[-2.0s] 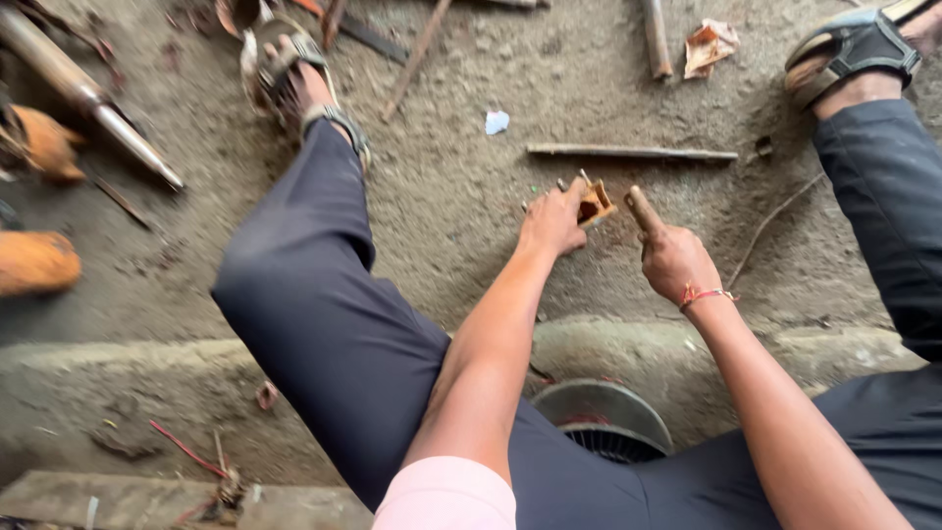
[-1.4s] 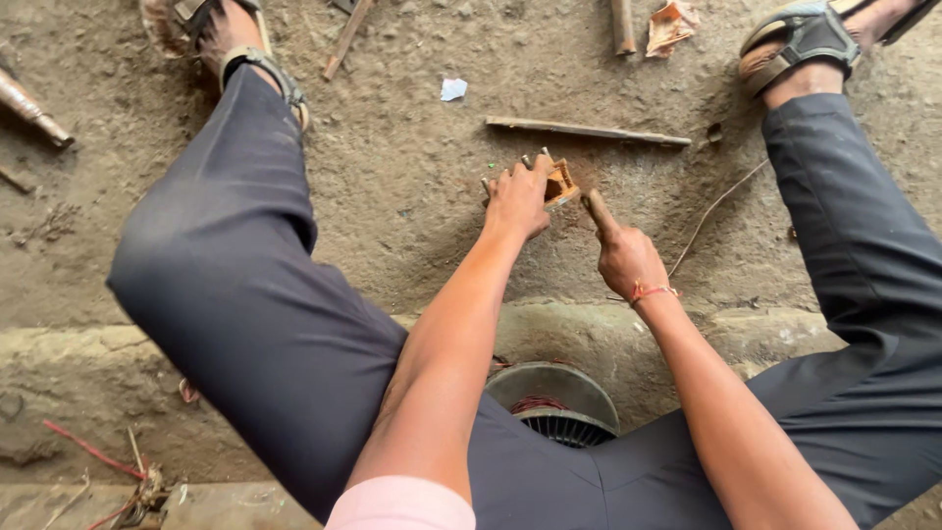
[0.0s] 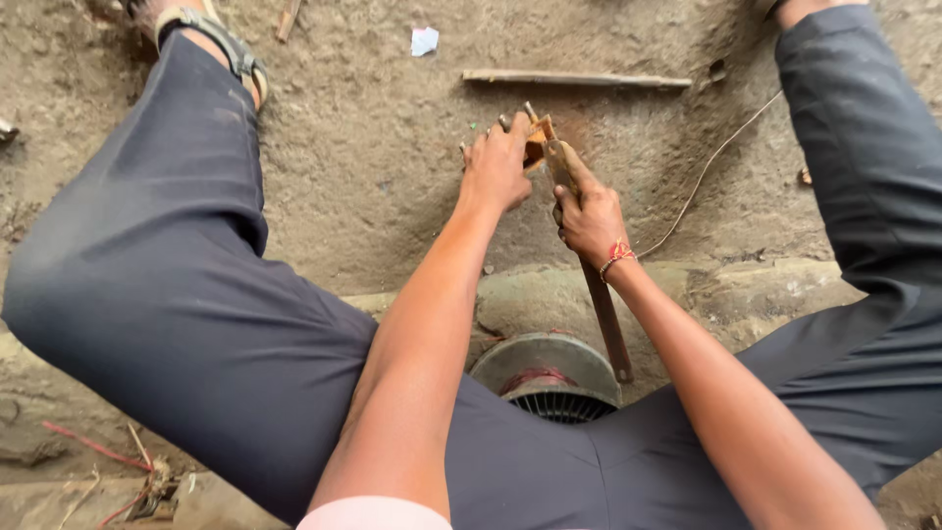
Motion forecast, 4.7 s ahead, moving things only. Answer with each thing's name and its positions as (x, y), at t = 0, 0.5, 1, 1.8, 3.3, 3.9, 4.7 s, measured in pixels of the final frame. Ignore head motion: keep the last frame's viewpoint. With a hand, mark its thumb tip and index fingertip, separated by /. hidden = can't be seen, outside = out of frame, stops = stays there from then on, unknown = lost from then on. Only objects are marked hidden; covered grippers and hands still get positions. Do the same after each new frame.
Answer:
long flat metal blade: (590, 265) (591, 268) (596, 278) (595, 276) (609, 274) (635, 221) (785, 139)
left hand: (516, 177)/(521, 120) (521, 177)/(524, 121) (523, 180)/(527, 124) (526, 178)/(526, 107) (528, 176)/(528, 116) (526, 177)/(528, 114) (538, 180)/(503, 129)
right hand: (561, 185)/(563, 138) (560, 190)/(569, 143) (569, 194)/(584, 136) (567, 193)/(585, 140) (574, 189)/(577, 129) (663, 123)/(637, 109) (793, 41)/(663, 61)

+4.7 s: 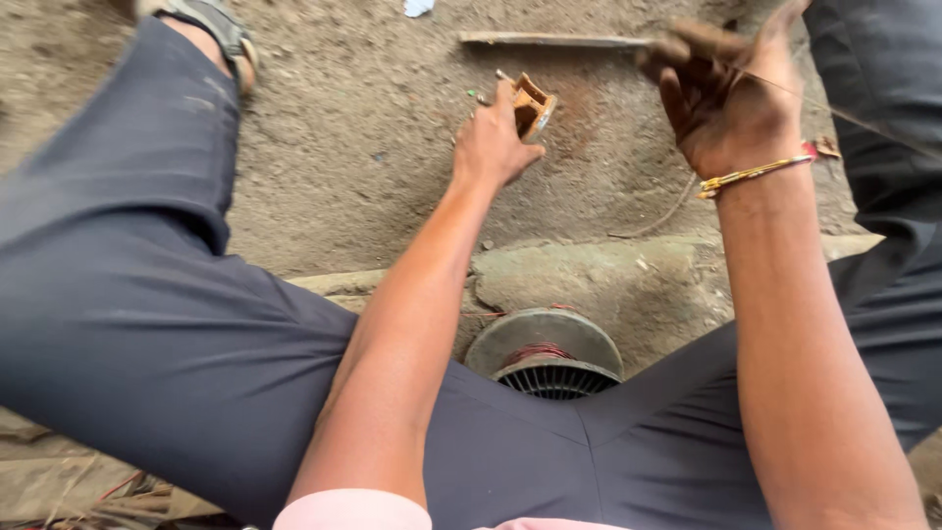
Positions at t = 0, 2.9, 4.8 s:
rusty round metal housing with studs: (525, 110) (567, 111) (568, 98)
long flat metal blade: (802, 100) (620, 66) hidden
left hand: (540, 153)/(504, 99) (574, 120)/(540, 70) (604, 96)/(546, 67)
right hand: outside/(673, 19) (652, 3)/(641, 49) (622, 12)/(620, 43)

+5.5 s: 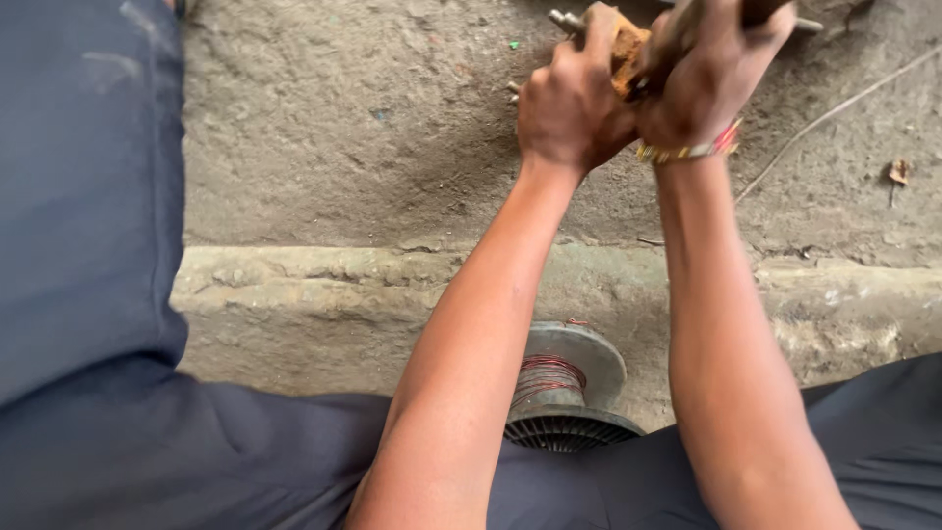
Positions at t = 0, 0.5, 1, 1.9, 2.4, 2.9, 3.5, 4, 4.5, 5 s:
rusty round metal housing with studs: (621, 62) (621, 58) (597, 56) (567, 96) (582, 94) (598, 95) (607, 87) (610, 88) (619, 72) (621, 72)
long flat metal blade: (689, 21) (728, 9) outside outside (669, 19) (690, 8) outside (718, 6) outside outside
left hand: (675, 68)/(604, 2) (658, 57)/outside (622, 85)/(577, 23) (579, 134)/(538, 93) (593, 115)/(558, 81) (605, 86)/(571, 77) (632, 88)/(582, 77) (613, 67)/(579, 69) (644, 59)/(589, 65) (666, 66)/(596, 68)
right hand: outside/(719, 24) outside/(720, 37) outside outside/(693, 0) outside/(664, 13) outside/(680, 25) outside/(708, 17) outside/(710, 10) outside/(714, 19) outside/(713, 18)

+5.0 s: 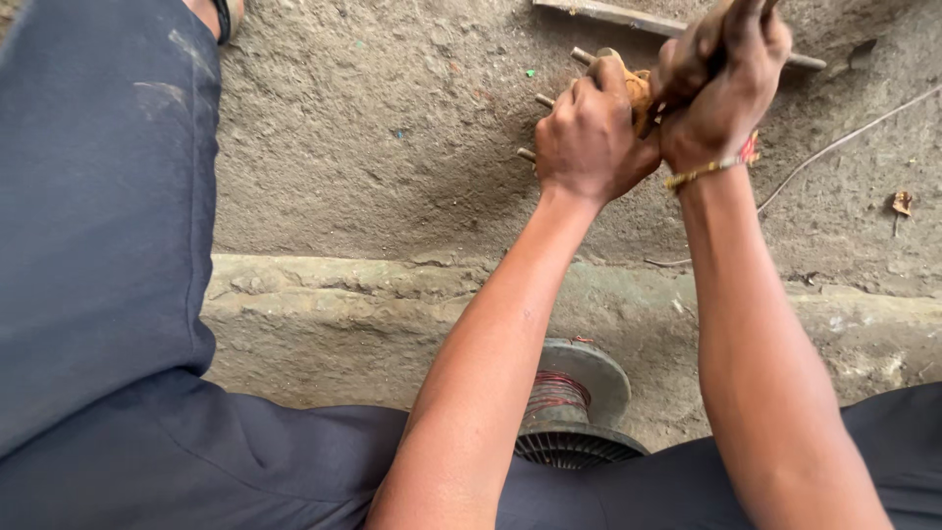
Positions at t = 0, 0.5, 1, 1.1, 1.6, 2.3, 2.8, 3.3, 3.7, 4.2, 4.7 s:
rusty round metal housing with studs: (631, 100) (632, 98) (631, 98) (629, 100) (625, 101) (636, 78) (613, 79) (631, 89) (643, 79) (633, 92) (635, 93)
long flat metal blade: (724, 32) (712, 46) (707, 35) (713, 41) (710, 52) (718, 23) (710, 12) (741, 25) (746, 24) (737, 12) (748, 18)
left hand: (676, 96)/(608, 95) (655, 92)/(605, 90) (638, 84)/(604, 87) (621, 77)/(600, 85) (638, 77)/(598, 84) (645, 113)/(599, 33) (591, 102)/(584, 69) (624, 110)/(598, 71) (646, 81)/(611, 49) (655, 116)/(604, 71) (642, 108)/(607, 71)
right hand: outside/(721, 53) outside/(726, 43) outside/(723, 60) (759, 3)/(721, 65) outside/(716, 53) outside/(728, 16) outside/(717, 23) outside/(752, 17) outside/(761, 21) outside/(753, 29) outside/(754, 39)

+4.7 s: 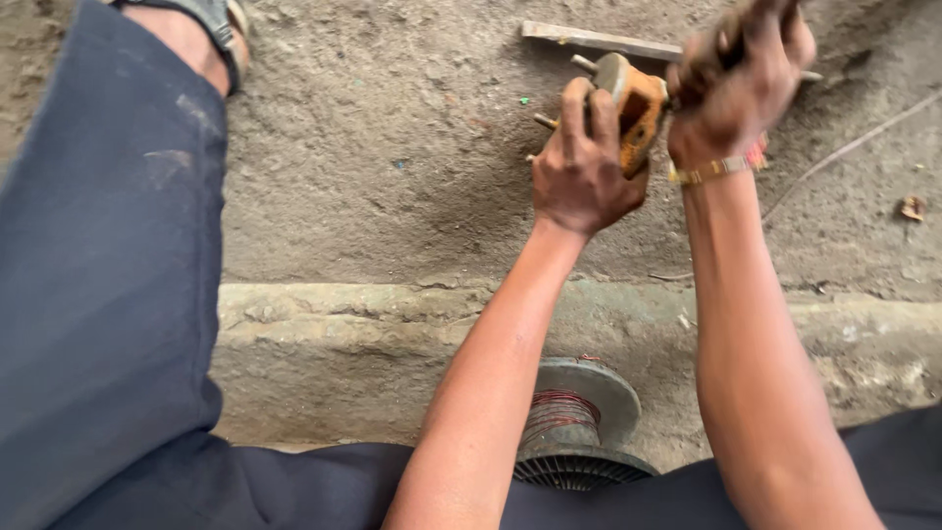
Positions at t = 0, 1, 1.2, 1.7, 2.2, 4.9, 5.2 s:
rusty round metal housing with studs: (630, 112) (630, 111) (630, 109) (624, 116) (597, 115) (595, 172) (595, 172)
long flat metal blade: (739, 35) (727, 38) (721, 30) (836, 41) outside (861, 62) (865, 63)
left hand: (638, 126)/(601, 92) (643, 127)/(600, 90) (646, 134)/(599, 93) (627, 135)/(591, 93) (586, 150)/(547, 78) (545, 220)/(452, 153) (545, 214)/(465, 158)
right hand: (784, 0)/(746, 55) outside/(731, 55) outside/(740, 32) (881, 17)/(812, 45) outside/(760, 1) (903, 28)/(857, 58) (901, 34)/(851, 75)

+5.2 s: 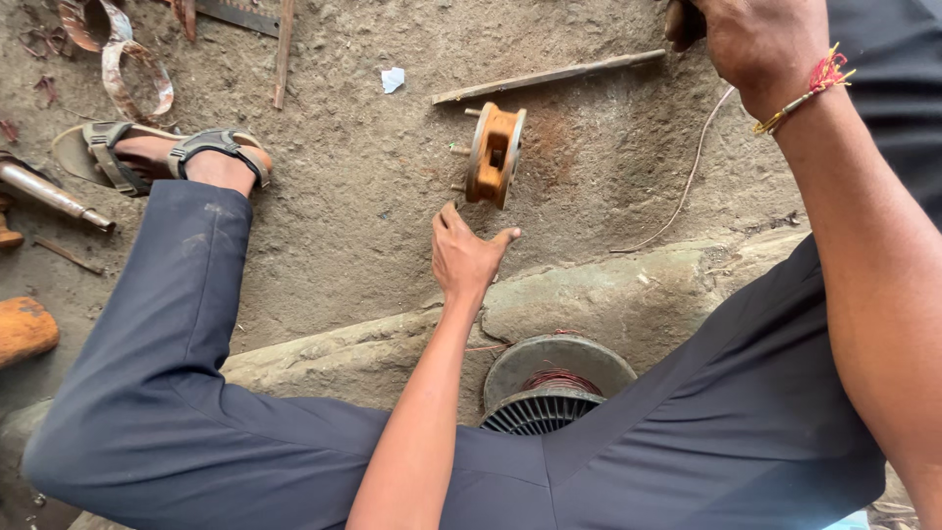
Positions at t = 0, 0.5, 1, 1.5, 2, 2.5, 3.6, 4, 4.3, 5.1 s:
rusty round metal housing with studs: (493, 155) (497, 112) (512, 115) (508, 131) (503, 117) (494, 107) (499, 112) (503, 111) (507, 108) (518, 121)
long flat metal blade: (680, 24) (709, 2) outside outside outside outside outside outside outside outside
left hand: (520, 230)/(445, 204) (524, 145)/(471, 150) (555, 134)/(501, 119) (572, 152)/(508, 140) (577, 153)/(521, 145) (559, 162)/(517, 145) (569, 150)/(529, 140) (571, 149)/(538, 142) (571, 139)/(539, 134) (575, 153)/(539, 133)
right hand: outside/(678, 36) outside unknown

